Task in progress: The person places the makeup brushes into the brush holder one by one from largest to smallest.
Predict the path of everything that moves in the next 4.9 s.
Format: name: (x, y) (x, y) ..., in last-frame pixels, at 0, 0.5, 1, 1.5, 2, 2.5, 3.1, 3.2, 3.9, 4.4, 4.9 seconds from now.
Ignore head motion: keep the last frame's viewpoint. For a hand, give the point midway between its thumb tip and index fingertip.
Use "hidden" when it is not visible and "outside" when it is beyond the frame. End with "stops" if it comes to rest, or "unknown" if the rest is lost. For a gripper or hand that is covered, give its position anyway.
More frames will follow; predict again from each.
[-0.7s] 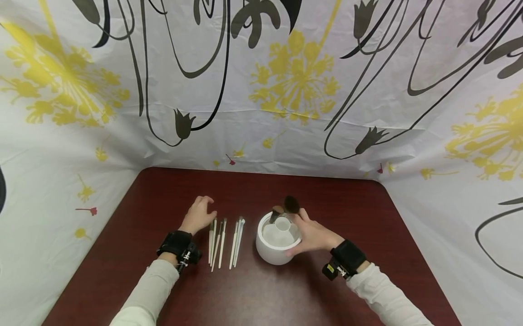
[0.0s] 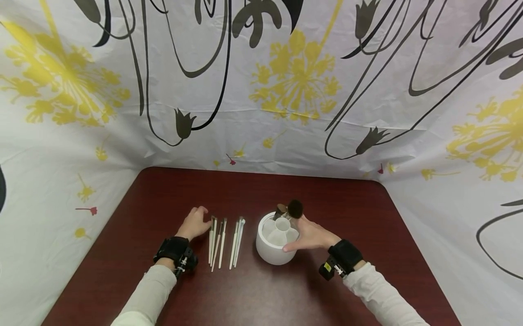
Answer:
small black-tipped makeup brush: (210, 240) (210, 240) (210, 240) (214, 239) (212, 238) (212, 239) (212, 239) (212, 238) (218, 228) (229, 224) (243, 222)
left hand: (211, 219) (212, 224) (213, 225) (213, 226) (213, 227) (214, 228) (215, 225) (215, 224) (218, 216) (229, 211) (241, 208)

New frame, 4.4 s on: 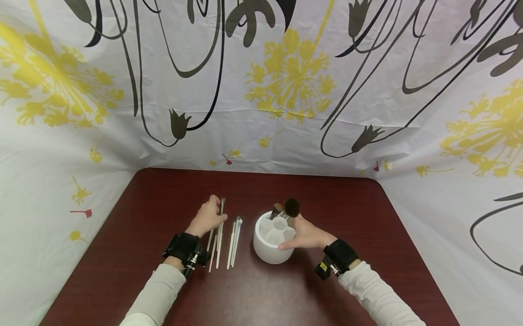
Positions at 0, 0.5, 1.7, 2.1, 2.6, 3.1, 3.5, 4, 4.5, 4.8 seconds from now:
small black-tipped makeup brush: (221, 223) (234, 219) (250, 211) (255, 208) (260, 208) (261, 210) (263, 213) (265, 215) stops
left hand: (225, 211) (238, 208) (253, 201) (257, 199) (262, 198) (264, 201) (266, 205) (269, 212) (269, 216) (269, 219)

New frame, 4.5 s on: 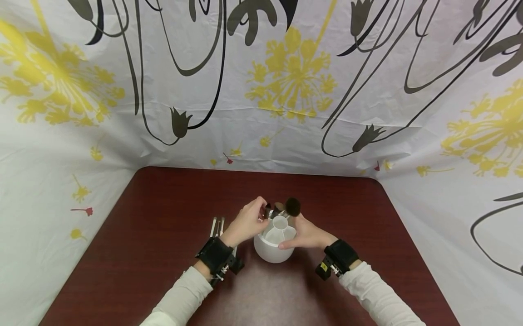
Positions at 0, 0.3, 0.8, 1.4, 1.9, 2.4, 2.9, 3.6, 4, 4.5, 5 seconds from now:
left hand: (270, 216) (269, 218) (269, 219) (251, 217) (233, 212) (224, 216) (232, 221) (244, 225) stops

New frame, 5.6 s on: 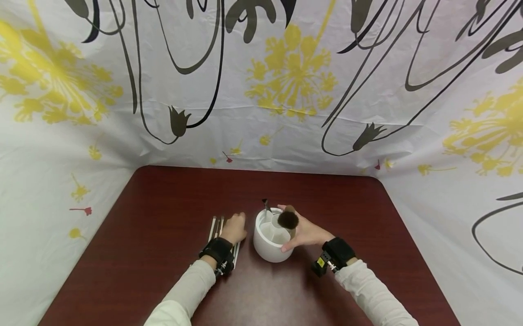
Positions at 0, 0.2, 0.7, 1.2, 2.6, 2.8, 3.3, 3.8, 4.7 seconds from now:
thin white-tipped makeup brush: (239, 245) (239, 246) (241, 245) (241, 245) (241, 233) (241, 231) (243, 223) (241, 212) (249, 198)
left hand: (247, 228) (248, 229) (248, 228) (249, 230) (248, 219) (248, 216) (248, 208) (246, 198) (252, 186)

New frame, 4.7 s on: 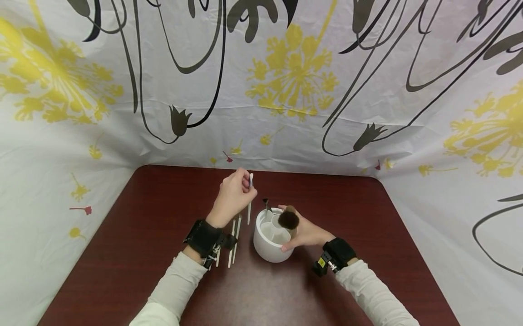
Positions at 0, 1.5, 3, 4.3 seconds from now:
thin white-tipped makeup brush: (250, 198) (262, 199) (262, 212) (265, 212)
left hand: (253, 186) (264, 188) (264, 202) (256, 200)

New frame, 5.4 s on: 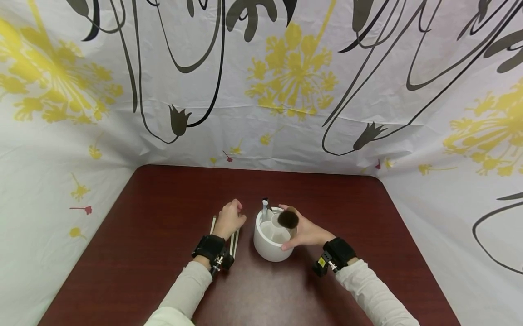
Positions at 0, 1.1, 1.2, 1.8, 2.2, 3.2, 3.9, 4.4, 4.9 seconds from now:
thin taupe-tipped makeup brush: (232, 243) (232, 243) (232, 243) (234, 246) (235, 245) (240, 233) (241, 227) (243, 221) (247, 213)
left hand: (245, 213) (244, 222) (244, 223) (244, 225) (245, 225) (248, 218) (248, 214) (250, 208) (253, 201)

